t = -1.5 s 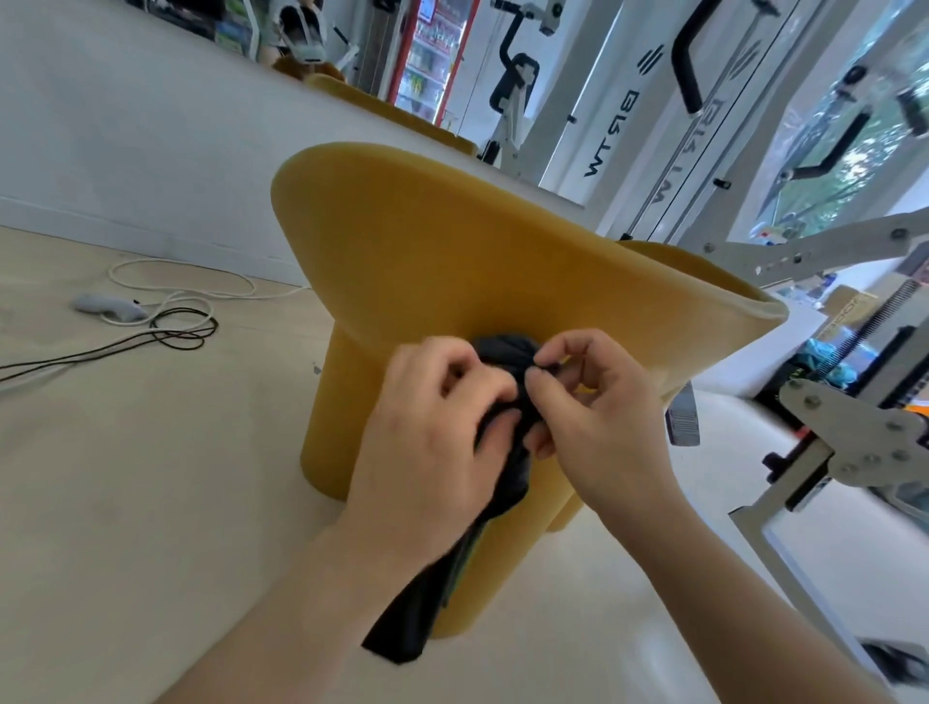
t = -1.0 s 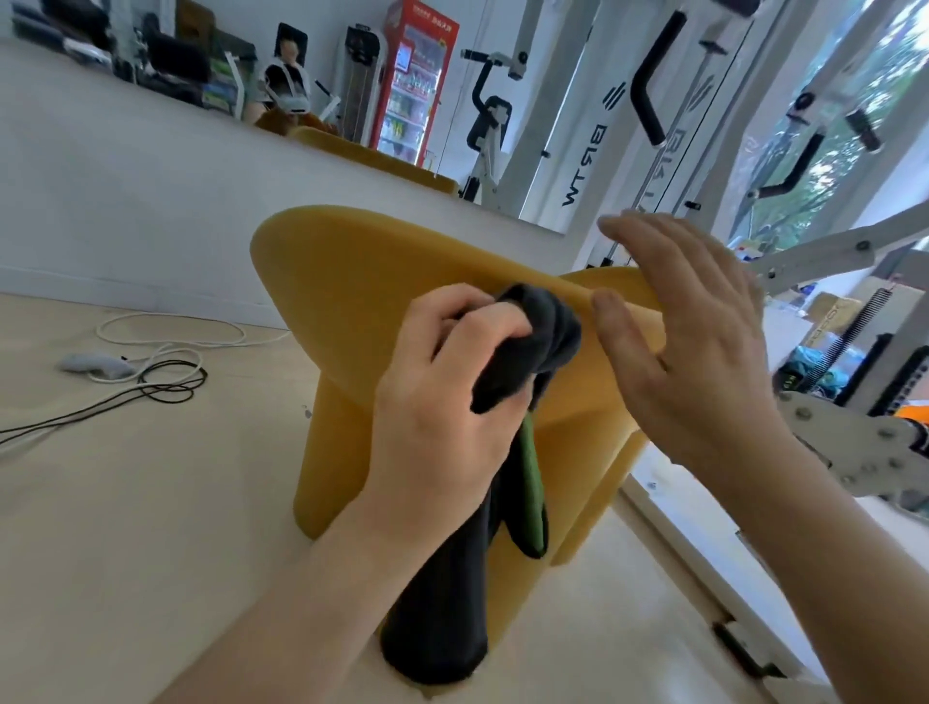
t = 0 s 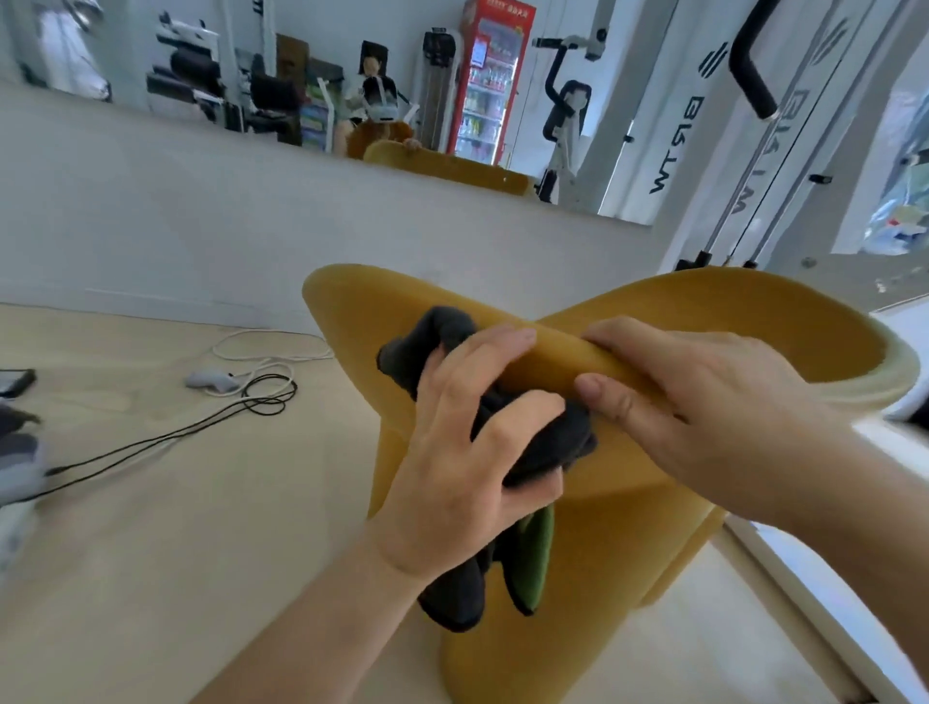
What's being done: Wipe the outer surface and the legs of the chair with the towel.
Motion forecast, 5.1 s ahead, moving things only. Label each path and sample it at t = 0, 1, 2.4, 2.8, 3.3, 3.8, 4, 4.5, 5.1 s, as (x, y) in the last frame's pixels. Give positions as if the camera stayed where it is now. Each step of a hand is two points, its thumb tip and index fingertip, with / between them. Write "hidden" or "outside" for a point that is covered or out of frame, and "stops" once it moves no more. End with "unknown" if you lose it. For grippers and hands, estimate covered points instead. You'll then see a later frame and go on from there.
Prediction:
dark gray and green towel: (544, 450) (314, 388) (310, 397) (259, 446) (301, 435) (318, 433) (335, 443) (346, 451) (367, 443)
yellow plastic chair: (602, 486) (385, 409) (375, 442) (264, 465) (390, 442) (389, 446) (389, 441) (373, 443) (346, 464)
left hand: (560, 421)/(548, 385) (254, 293)/(254, 270) (258, 294)/(231, 267) (245, 343)/(225, 284) (258, 341)/(228, 287) (262, 348)/(238, 306) (268, 349)/(248, 311) (296, 369)/(286, 346) (314, 384)/(315, 366)
right hand: (578, 372)/(575, 359) (248, 244)/(252, 223) (235, 295)/(247, 247) (191, 349)/(218, 263) (232, 282)/(278, 279) (260, 275)/(285, 279) (266, 271)/(289, 277) (238, 260)/(282, 264) (240, 275)/(248, 250)

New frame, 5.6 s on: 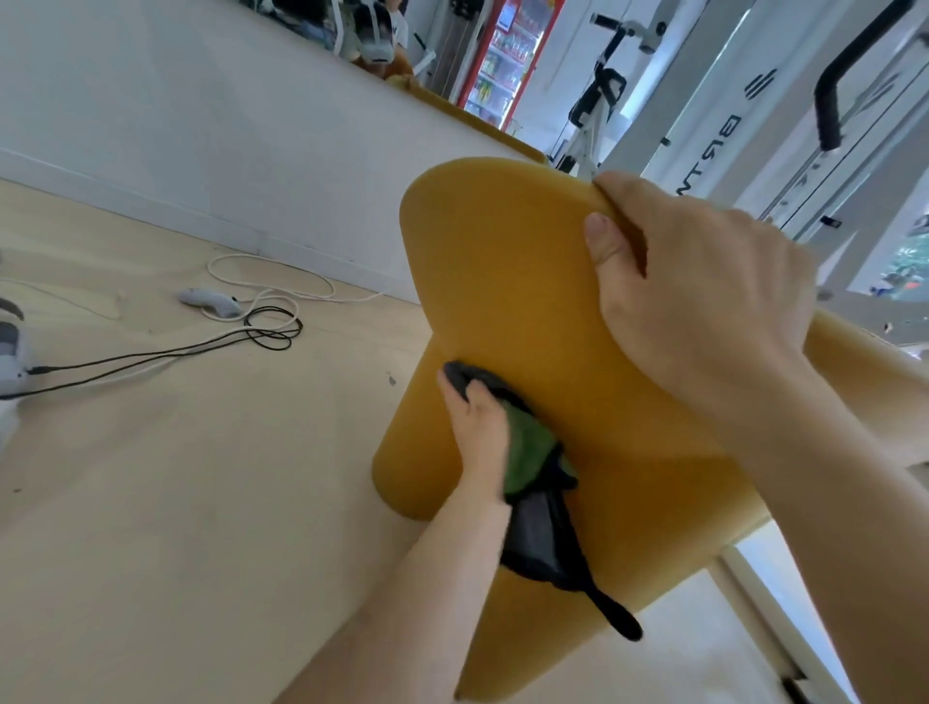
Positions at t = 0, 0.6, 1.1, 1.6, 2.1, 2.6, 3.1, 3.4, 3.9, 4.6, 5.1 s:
dark gray and green towel: (531, 479) (543, 442) (510, 430) (557, 410) (725, 519) (600, 451) (673, 509) (659, 416) (490, 365) (456, 342) (461, 394)
yellow plastic chair: (595, 414) (600, 425) (582, 415) (596, 425) (596, 388) (623, 416) (588, 369) (648, 431) (581, 399) (591, 407) (613, 396)
left hand: (471, 378)/(445, 361) (538, 406)/(461, 335) (463, 334)/(426, 296) (537, 310)/(498, 245) (754, 509)/(785, 502) (581, 405)/(578, 371) (666, 468)/(685, 446) (657, 387)/(660, 326) (484, 314)/(460, 248) (435, 247)/(417, 215) (424, 325)/(441, 330)
right hand: (601, 198)/(609, 162) (598, 209)/(602, 146) (585, 202)/(589, 135) (580, 223)/(586, 130) (661, 260)/(634, 180) (682, 293)/(687, 200) (679, 286)/(679, 199) (693, 262)/(668, 192) (510, 210)/(520, 135) (448, 170)/(483, 156) (437, 164)/(467, 159)

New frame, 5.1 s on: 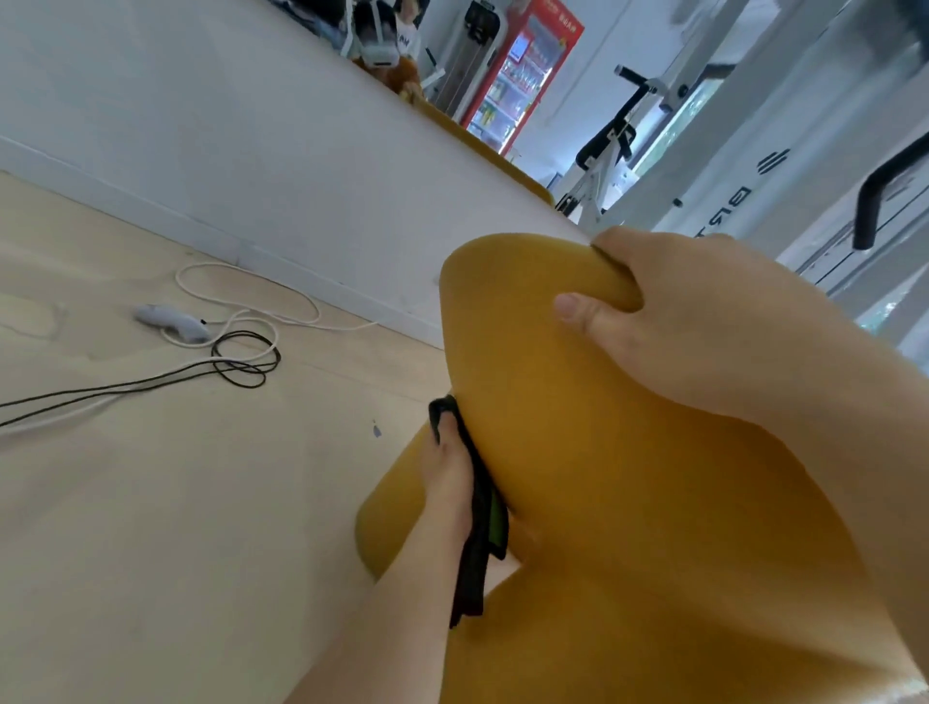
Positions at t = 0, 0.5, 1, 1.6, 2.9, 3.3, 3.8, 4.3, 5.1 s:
dark gray and green towel: (482, 508) (498, 536) (567, 625) outside outside outside (631, 647) (656, 644) (616, 664)
yellow plastic chair: (639, 501) (642, 491) (631, 498) (632, 465) stops
left hand: (446, 416)/(461, 417) (443, 415)/(454, 412) (504, 479)/(493, 455) outside outside outside/(781, 635) (737, 678)/(707, 604) (661, 623)/(681, 585) (715, 609)/(740, 587)
right hand: (548, 285)/(574, 270) (546, 284)/(602, 284) (581, 327)/(590, 242) outside outside (722, 692)/(708, 645) (677, 634)/(685, 605) (697, 638)/(680, 608) (654, 636)/(668, 600)

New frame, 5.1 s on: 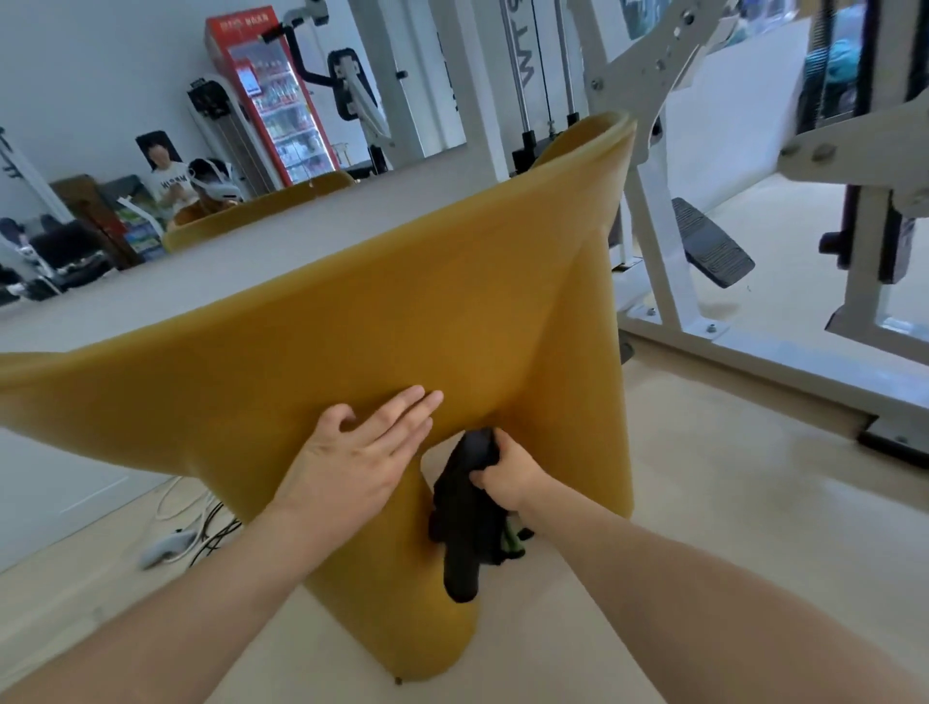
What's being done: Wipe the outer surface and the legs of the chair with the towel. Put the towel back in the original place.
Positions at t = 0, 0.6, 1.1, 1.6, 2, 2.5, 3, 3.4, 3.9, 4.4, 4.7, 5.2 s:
dark gray and green towel: (467, 511) (623, 363) (622, 373) (488, 518) (526, 494) (574, 457) (558, 343) (470, 339) (249, 11) (9, 376) outside (186, 235)
yellow plastic chair: (406, 356) (410, 340) (506, 351) (418, 389) (408, 441) (312, 366) (245, 233) (235, 187) (260, 263) (214, 262) (226, 280) (253, 340)
left hand: (382, 450)/(426, 403) (602, 251)/(606, 198) (590, 181)/(525, 198) (352, 350)/(371, 285) (418, 316)/(432, 216) (419, 294)/(421, 224) (386, 276)/(410, 231) (256, 243)/(189, 335) (88, 364)/(50, 347) (22, 403)/outside outside (52, 345)/(62, 314)
right hand: (472, 469)/(498, 423) (648, 350)/(660, 290) (648, 338)/(648, 260) (517, 461)/(515, 390) (505, 399)/(512, 393) (589, 363)/(567, 316) (548, 237)/(496, 203) (524, 253)/(476, 226) outside (1, 364)/(21, 382) outside (208, 226)/(192, 205)

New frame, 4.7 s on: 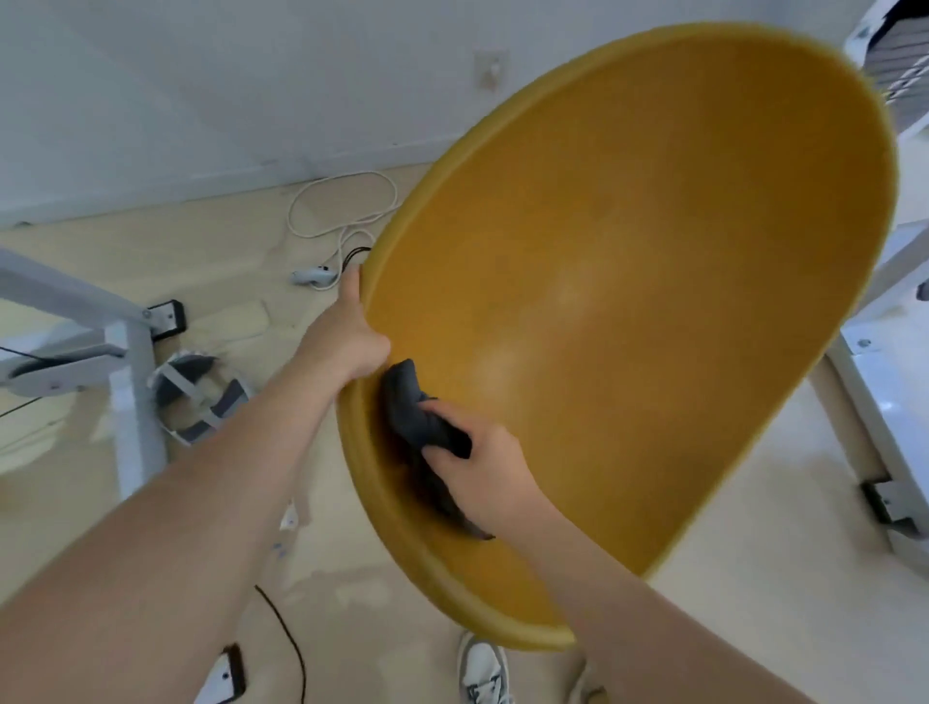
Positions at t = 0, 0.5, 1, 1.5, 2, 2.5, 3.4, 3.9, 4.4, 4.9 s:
dark gray and green towel: (421, 435) (541, 147) (625, 132) (668, 147) (891, 252) hidden hidden hidden hidden hidden
yellow plastic chair: (610, 327) (561, 320) (598, 261) (603, 261) (603, 261) (603, 261) (603, 261) hidden hidden hidden
left hand: (375, 347)/(352, 262) (367, 218)/(362, 158) (492, 152)/(492, 55) (650, 157)/(639, 136) (753, 239)/(771, 262) unknown
right hand: (431, 448)/(414, 401) (572, 151)/(559, 84) (651, 96)/(633, 78) (690, 132)/(692, 118) outside unknown

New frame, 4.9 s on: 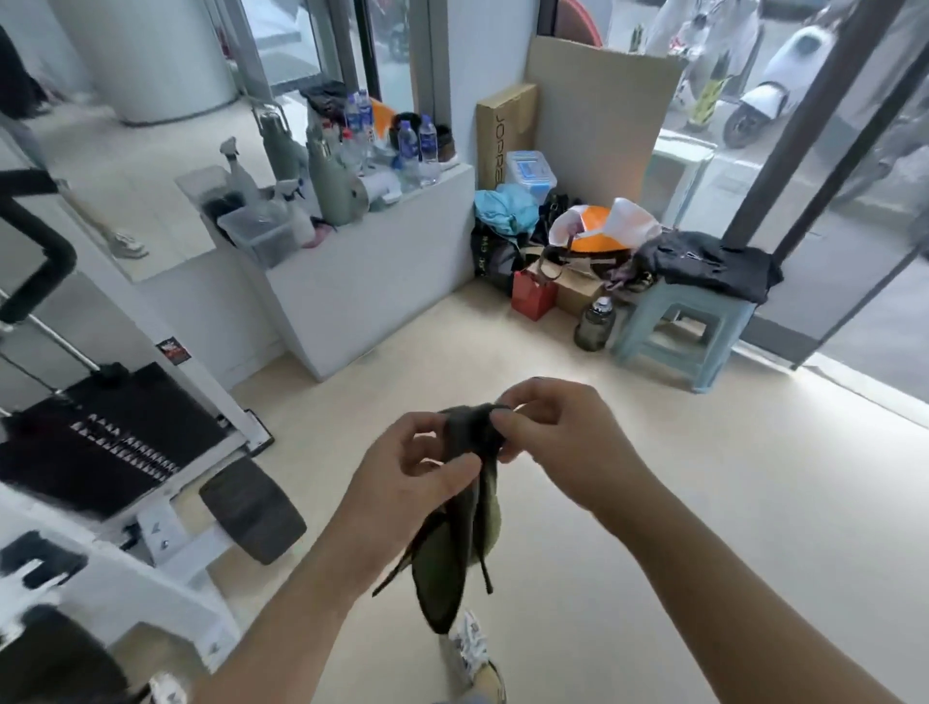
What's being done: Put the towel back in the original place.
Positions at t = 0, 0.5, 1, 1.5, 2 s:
dark gray and green towel: (462, 515) (353, 178) (308, 153) (263, 164) (246, 196)
left hand: (486, 459)/(463, 429) (343, 142)/(353, 125) (259, 86)/(259, 71) (238, 163)/(256, 148) (254, 230)/(256, 213)
right hand: (496, 412)/(491, 415) (403, 296)/(386, 252) (347, 185)/(340, 200) (270, 157)/(263, 152) (264, 199)/(260, 194)

